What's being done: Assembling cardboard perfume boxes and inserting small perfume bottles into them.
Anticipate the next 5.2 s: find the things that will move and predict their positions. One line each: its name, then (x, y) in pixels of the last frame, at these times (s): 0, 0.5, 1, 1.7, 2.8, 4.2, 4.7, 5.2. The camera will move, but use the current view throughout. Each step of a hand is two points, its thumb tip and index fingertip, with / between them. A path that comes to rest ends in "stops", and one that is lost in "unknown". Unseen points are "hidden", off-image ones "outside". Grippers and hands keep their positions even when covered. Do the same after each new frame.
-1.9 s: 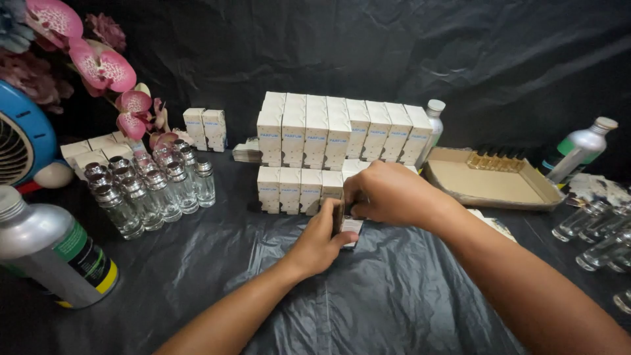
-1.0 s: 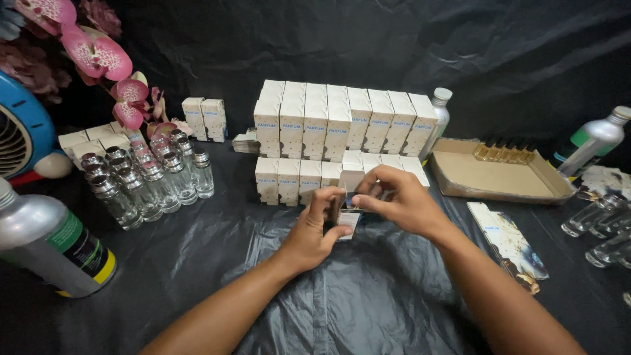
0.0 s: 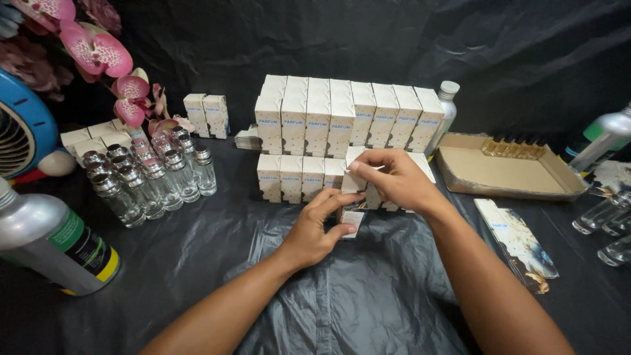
left hand: (356, 224)/(363, 195) (357, 227)/(362, 196) (357, 227)/(362, 197) (357, 228)/(362, 197) (356, 228)/(361, 198) (355, 229)/(358, 200) (353, 228)/(335, 197) (351, 227)/(334, 196)
right hand: (354, 165)/(349, 173) (362, 176)/(352, 172) (363, 176)/(354, 173) (351, 173)/(351, 172) (354, 174)/(352, 174) (360, 187)/(352, 176) (361, 205)/(359, 200) (362, 224)/(345, 208)

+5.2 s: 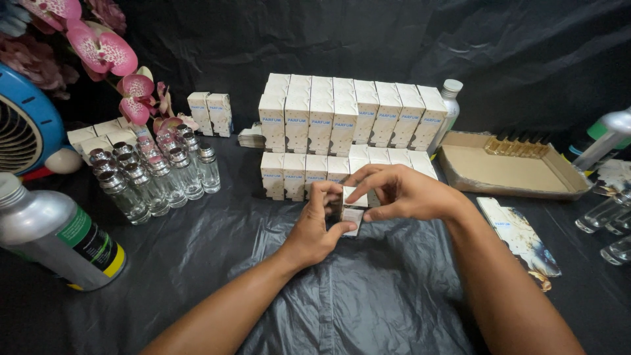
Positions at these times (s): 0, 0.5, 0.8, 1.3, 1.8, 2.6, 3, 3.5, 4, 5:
white perfume box: (352, 211) (358, 215) (355, 213) (360, 215) (377, 151) (364, 133) (363, 133) (368, 134) stops
white perfume box with blue pattern: (518, 241) (518, 241) (518, 241) (518, 241) (518, 241) (518, 241) (518, 241) (518, 241) (526, 243) (536, 213)
left hand: (354, 223)/(337, 192) (361, 233)/(350, 204) (357, 222)/(350, 199) (361, 230)/(343, 194) (351, 168)/(349, 157) (356, 129)/(359, 112) (356, 131)/(359, 114) (437, 162)/(441, 158) (490, 238)/(495, 240) (556, 203)/(502, 198)
right hand: (365, 220)/(348, 205) (363, 236)/(371, 203) (374, 221)/(362, 193) (370, 225)/(365, 196) (392, 147)/(390, 126) (373, 139)/(371, 115) (372, 149)/(370, 110) (445, 152)/(441, 150) (518, 236)/(530, 230) (512, 224)/(526, 206)

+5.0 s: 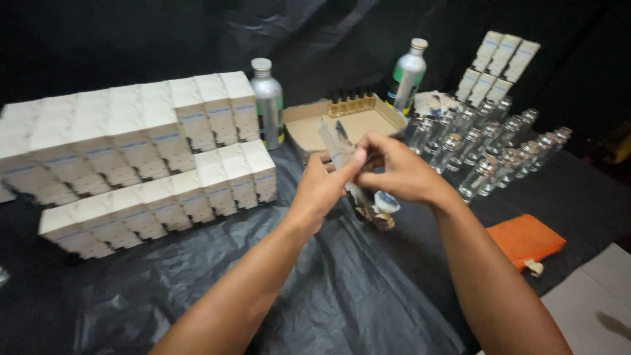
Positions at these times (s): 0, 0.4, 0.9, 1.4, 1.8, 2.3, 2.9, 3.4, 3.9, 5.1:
white perfume box with blue pattern: (347, 170) (249, 195) (146, 207) (112, 214) (101, 216) (89, 216) (84, 223) (85, 226) (106, 225) (86, 218)
left hand: (367, 152)/(339, 158) (285, 186)/(270, 166) (194, 174)/(193, 165) (172, 172)/(167, 166) (156, 174)/(154, 168) (146, 174)/(146, 165) (158, 178)/(158, 167) (163, 179)/(162, 167) (171, 182)/(168, 174) (156, 174)/(158, 181)
right hand: (351, 180)/(358, 159) (284, 193)/(270, 150) (204, 170)/(210, 122) (198, 177)/(197, 137) (199, 217)/(187, 175) (189, 220)/(180, 179) (169, 221)/(159, 178) (169, 224)/(157, 180) (187, 192)/(185, 154) (174, 194)/(179, 189)

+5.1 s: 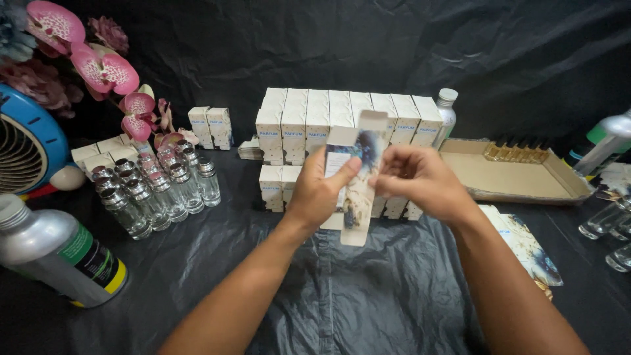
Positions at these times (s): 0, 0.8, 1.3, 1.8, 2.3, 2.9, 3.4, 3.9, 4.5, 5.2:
white perfume box with blue pattern: (355, 177) (348, 173) (350, 178) (353, 183) (348, 179) (352, 179) (359, 183) (358, 198) (359, 204) (359, 207)
left hand: (364, 160)/(360, 166) (352, 157)/(349, 167) (354, 161)/(351, 173) (358, 162)/(354, 172) (351, 159)/(352, 168) (357, 163)/(353, 161) (369, 188)/(359, 161) (367, 216)/(351, 181) (368, 221)/(349, 177) (363, 221)/(344, 180)
right hand: (365, 180)/(369, 177) (361, 205)/(371, 198) (364, 187)/(369, 186) (372, 164)/(376, 167) (366, 203)/(369, 198) (371, 178)/(370, 169) (378, 163)/(372, 161) (369, 130)/(357, 145) (366, 164)/(360, 162) (365, 161)/(359, 159)

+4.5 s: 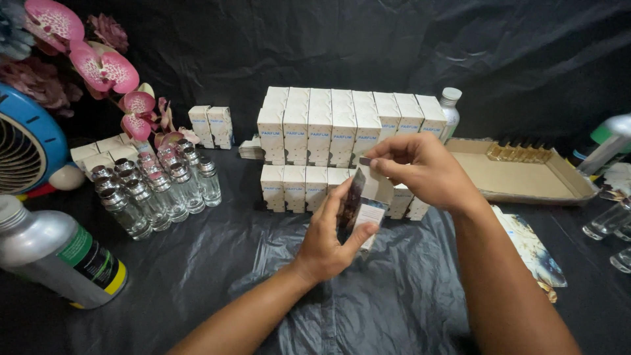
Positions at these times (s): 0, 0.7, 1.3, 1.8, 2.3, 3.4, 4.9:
right hand: (372, 164)/(366, 162) (370, 162)/(364, 159) (359, 163)/(358, 160) (364, 163)/(356, 158) (370, 162)/(359, 158) (371, 164)/(361, 161) (357, 184)/(350, 172)

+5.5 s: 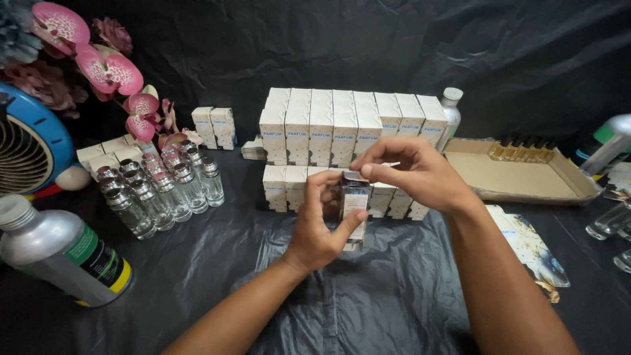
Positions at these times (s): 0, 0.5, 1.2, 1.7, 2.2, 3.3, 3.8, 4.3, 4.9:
white perfume box with blue pattern: (355, 207) (352, 209) (353, 180) (368, 176) (461, 201) (475, 189) (484, 204) (389, 207) (362, 222)
small amber perfume bottle: (495, 150) (495, 150) (495, 150) (495, 150) hidden (495, 142) (512, 118) (436, 152) hidden
left hand: (364, 212)/(341, 176) (360, 208)/(340, 171) (334, 184)/(317, 159) (373, 212)/(363, 180) (459, 219)/(453, 201) (476, 200)/(466, 180) (478, 222)/(472, 201) (389, 225)/(381, 201) (367, 232)/(359, 210)
right hand: (360, 168)/(357, 168) (358, 179)/(354, 176) (368, 200)/(368, 137) (373, 194)/(382, 112) (489, 132)/(488, 141) (495, 150)/(488, 138) (518, 110)/(516, 102) (438, 141)/(439, 125) (365, 204)/(368, 202)

